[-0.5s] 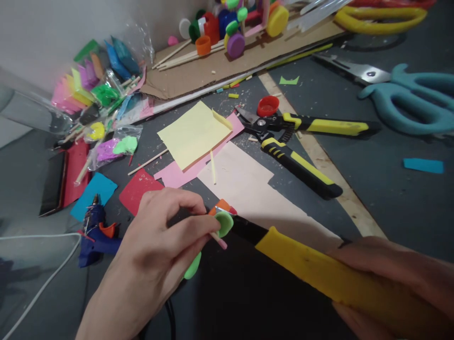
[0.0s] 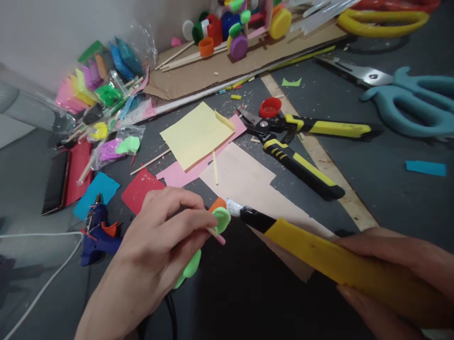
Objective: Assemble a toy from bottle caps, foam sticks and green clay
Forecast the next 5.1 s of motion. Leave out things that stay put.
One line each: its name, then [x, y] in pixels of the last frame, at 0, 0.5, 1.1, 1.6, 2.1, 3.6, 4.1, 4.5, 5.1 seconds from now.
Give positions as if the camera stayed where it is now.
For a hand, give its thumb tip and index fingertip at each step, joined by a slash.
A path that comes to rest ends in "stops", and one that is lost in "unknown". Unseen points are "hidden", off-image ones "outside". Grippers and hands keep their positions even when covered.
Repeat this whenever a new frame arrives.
toy scooter of bottle caps, pink sticks and green clay: [209, 230] [204, 233] [212, 225] [213, 220] [221, 224] [216, 225] stops
left hand: [197, 226]/[215, 227] [198, 227]/[193, 202] [219, 232]/[214, 218] [211, 220]/[213, 220] [215, 224]/[231, 207] [197, 225]/[211, 212] [200, 223]/[210, 225] [197, 221]/[206, 231] [195, 222]/[206, 242]

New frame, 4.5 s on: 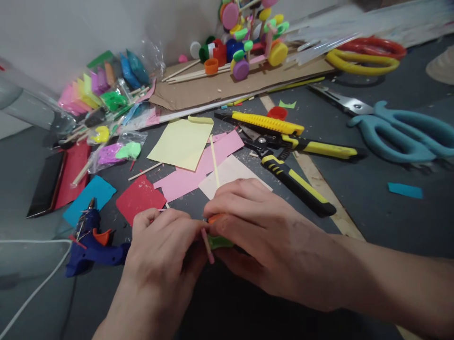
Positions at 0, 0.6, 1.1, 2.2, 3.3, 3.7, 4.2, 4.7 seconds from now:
left hand: [194, 232]/[203, 243] [193, 232]/[202, 254] [199, 236]/[211, 233] [194, 235]/[212, 239] [195, 238]/[207, 241] stops
right hand: [216, 240]/[214, 245] [219, 235]/[218, 242] [215, 230]/[216, 239] [216, 231]/[217, 241] [223, 241]/[222, 236] [221, 240]/[220, 239] [215, 239]/[216, 239] [218, 229]/[218, 233]

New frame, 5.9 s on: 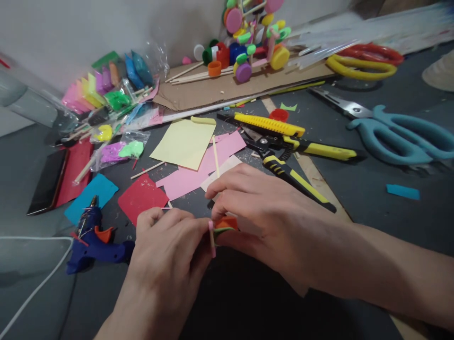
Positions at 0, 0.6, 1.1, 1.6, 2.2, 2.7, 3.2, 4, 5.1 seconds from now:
left hand: [203, 231]/[208, 240] [199, 231]/[206, 237] [201, 227]/[207, 234] [199, 228]/[207, 232] [199, 227]/[216, 222] [198, 226]/[214, 227] [200, 226]/[214, 231] [200, 225]/[212, 237] [201, 227]/[214, 225]
right hand: [216, 229]/[220, 229] [220, 245]/[220, 230] [222, 235]/[226, 229] [224, 232]/[231, 228] [223, 241]/[234, 232] [219, 239]/[230, 234] [224, 222]/[229, 230] [223, 219]/[226, 235] [227, 222]/[230, 228]

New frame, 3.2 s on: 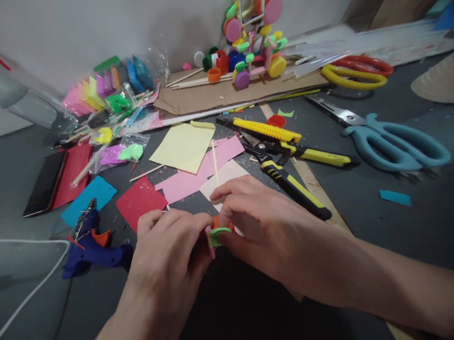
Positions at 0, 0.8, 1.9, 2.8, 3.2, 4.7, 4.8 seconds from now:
left hand: [199, 230]/[212, 235] [199, 229]/[210, 241] [199, 231]/[212, 229] [194, 230]/[212, 219] [193, 229]/[209, 226] [194, 227]/[209, 223] [195, 226]/[210, 221]
right hand: [222, 226]/[227, 234] [221, 223]/[224, 239] [225, 226]/[228, 232] [219, 239]/[212, 234] [217, 235]/[212, 235] [222, 239]/[212, 219] [226, 240]/[215, 212]

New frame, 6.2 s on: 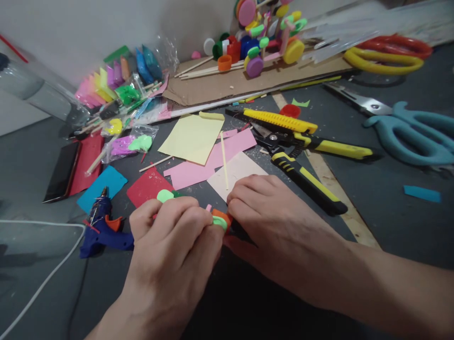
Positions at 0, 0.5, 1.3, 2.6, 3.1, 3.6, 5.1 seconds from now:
toy scooter of bottle caps, pink sticks and green clay: [214, 218] [210, 221] [219, 224] [220, 219] [221, 220] [221, 219] [233, 212]
left hand: [203, 221]/[213, 240] [207, 230]/[207, 206] [203, 220]/[223, 202] [201, 211]/[218, 194] [202, 213]/[222, 199] [204, 211]/[224, 197] [223, 212]/[233, 184]
right hand: [221, 226]/[235, 230] [221, 236]/[233, 222] [218, 230]/[216, 221] [226, 220]/[224, 218] [226, 219]/[223, 219] [227, 218]/[221, 216] [238, 215]/[233, 202]

